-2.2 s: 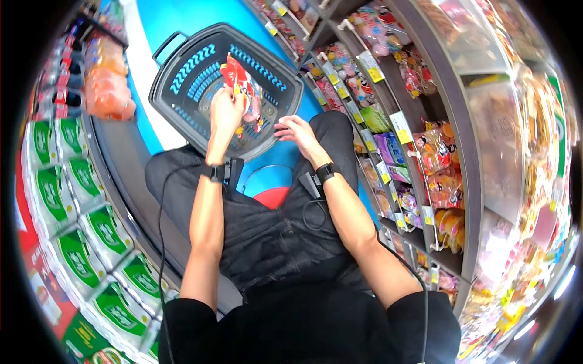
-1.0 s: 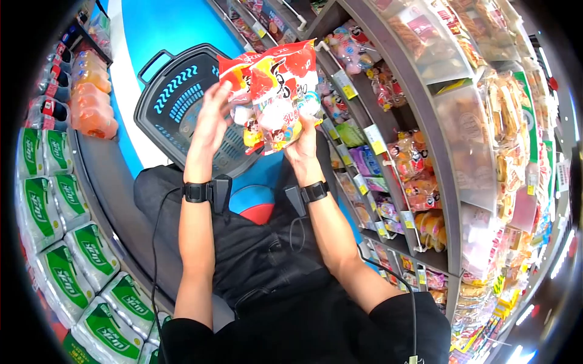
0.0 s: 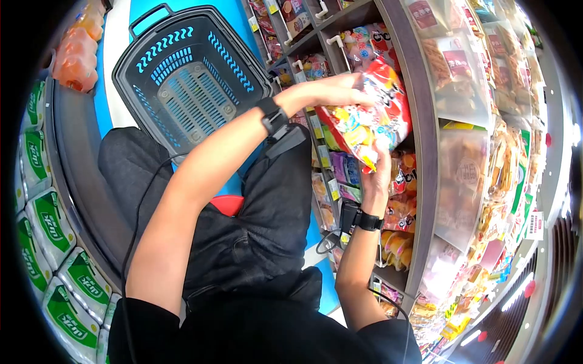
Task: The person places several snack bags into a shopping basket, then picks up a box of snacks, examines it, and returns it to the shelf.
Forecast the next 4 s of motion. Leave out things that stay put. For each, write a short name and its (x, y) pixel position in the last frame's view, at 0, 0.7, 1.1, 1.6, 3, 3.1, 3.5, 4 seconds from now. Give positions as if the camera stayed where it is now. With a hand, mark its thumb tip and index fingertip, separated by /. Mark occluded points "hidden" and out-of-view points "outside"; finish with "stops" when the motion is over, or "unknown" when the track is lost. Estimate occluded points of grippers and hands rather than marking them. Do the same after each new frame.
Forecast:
red and white snack bags: (369, 114) (389, 101) (391, 103) (391, 99) (391, 99) (393, 95) (392, 90) hidden
red and orange jelly bag: hidden hidden hidden hidden (381, 155) (386, 144) (395, 120) (395, 103)
left hand: (373, 108)/(376, 92) (378, 90)/(380, 74) (380, 105)/(383, 81) (385, 129)/(394, 93) (378, 100)/(375, 93) (381, 97)/(366, 102) (377, 103)/(379, 77) (368, 97)/(368, 83)
right hand: (379, 142)/(373, 134) (378, 113)/(387, 111) (408, 127)/(405, 123) (412, 126)/(412, 124) (397, 178)/(399, 179) (400, 169)/(401, 166) (407, 127)/(406, 119) (376, 117)/(387, 113)

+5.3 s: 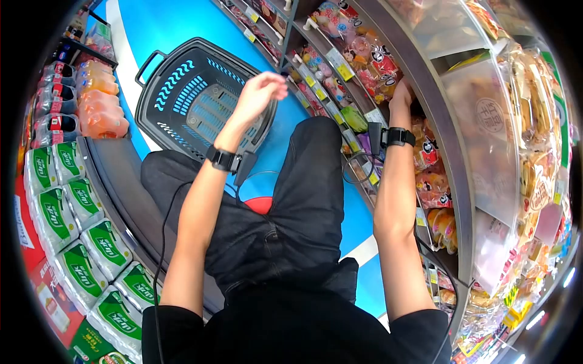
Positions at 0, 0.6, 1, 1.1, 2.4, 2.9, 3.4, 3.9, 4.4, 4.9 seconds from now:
dark gray shopping basket: (205, 102) (205, 102) (205, 102) (205, 102) (205, 102) (205, 102) (208, 103) (198, 96) (156, 73) (156, 73)
left hand: (277, 82)/(285, 82) (208, 132)/(215, 129) (234, 107)/(240, 104) (271, 83)/(279, 78) (240, 80)/(271, 78) (177, 131)/(200, 132) (179, 144)/(182, 145) (197, 165)/(175, 140) (235, 188)/(237, 182) (256, 220)/(255, 213)
right hand: (407, 69)/(411, 71) (332, 36)/(335, 33) (357, 34)/(355, 34) (357, 31)/(359, 34) (250, 88)/(252, 81) (169, 154)/(189, 153) (240, 135)/(261, 131) (227, 138)/(235, 140) (220, 123)/(225, 121) (231, 95)/(229, 100)

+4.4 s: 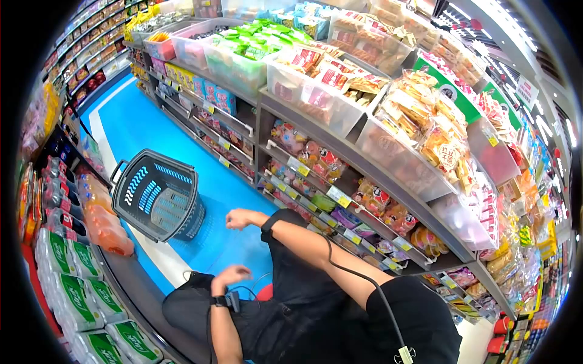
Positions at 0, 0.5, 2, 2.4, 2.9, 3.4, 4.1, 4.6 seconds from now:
dark gray shopping basket: (159, 197) (159, 197) (143, 188) (141, 177) stops
red fish cracker box: hidden hidden (253, 108) (253, 108) hidden hidden (217, 139) (210, 131)
left hand: (249, 278)/(249, 274) (275, 297)/(271, 295) (161, 206)/(161, 206) (177, 168)/(173, 164) (257, 121)/(256, 113) (269, 113)/(264, 101) (197, 137)/(215, 140) (195, 134)/(203, 137)
right hand: (227, 227)/(229, 227) (230, 206)/(230, 210) (233, 124)/(234, 128) (228, 124)/(229, 125) (207, 161)/(204, 165) (226, 152)/(223, 153) (224, 127)/(224, 131) (240, 112)/(242, 115)

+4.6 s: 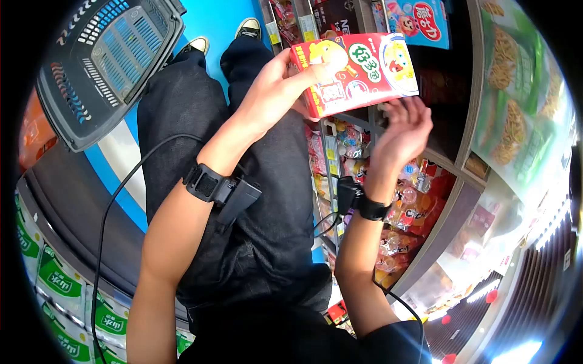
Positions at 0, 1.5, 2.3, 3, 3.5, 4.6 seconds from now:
red fish cracker box: (355, 73) (358, 74) (327, 47) (336, 90) hidden hidden
red fish cracker box: hidden (444, 82) (401, 110) (408, 124) (442, 128) (445, 89)
left hand: (330, 67)/(323, 57) (314, 67)/(320, 54) (317, 95)/(299, 53) (356, 160)/(350, 83) (417, 118)/(416, 70) (410, 105)/(419, 67)
right hand: (429, 110)/(417, 98) (422, 100)/(447, 116) (326, 140)/(397, 114) (381, 143)/(388, 107) (413, 125)/(425, 114) (419, 86)/(426, 90)

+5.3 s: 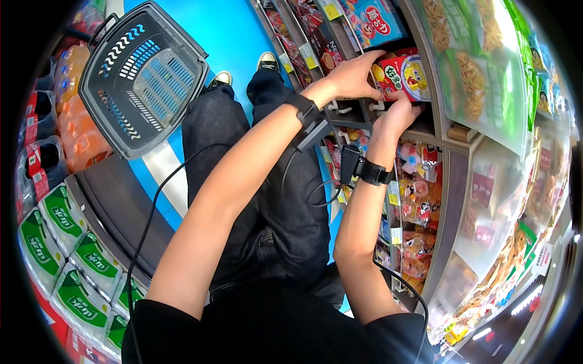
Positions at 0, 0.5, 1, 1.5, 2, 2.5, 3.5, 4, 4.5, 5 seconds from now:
left hand: (382, 98)/(383, 51) (391, 96)/(385, 54) (386, 94)/(384, 62) (348, 62)/(350, 53) (296, 73)/(301, 70) (285, 69)/(289, 69) (287, 71)/(290, 72) (297, 54)/(301, 53) (321, 1)/outside outside
right hand: (395, 92)/(419, 89) (442, 105)/(433, 81) (433, 101)/(421, 78) (419, 104)/(410, 90) (342, 66)/(374, 57) (370, 30)/(401, 32) (381, 27)/(396, 26) outside outside outside

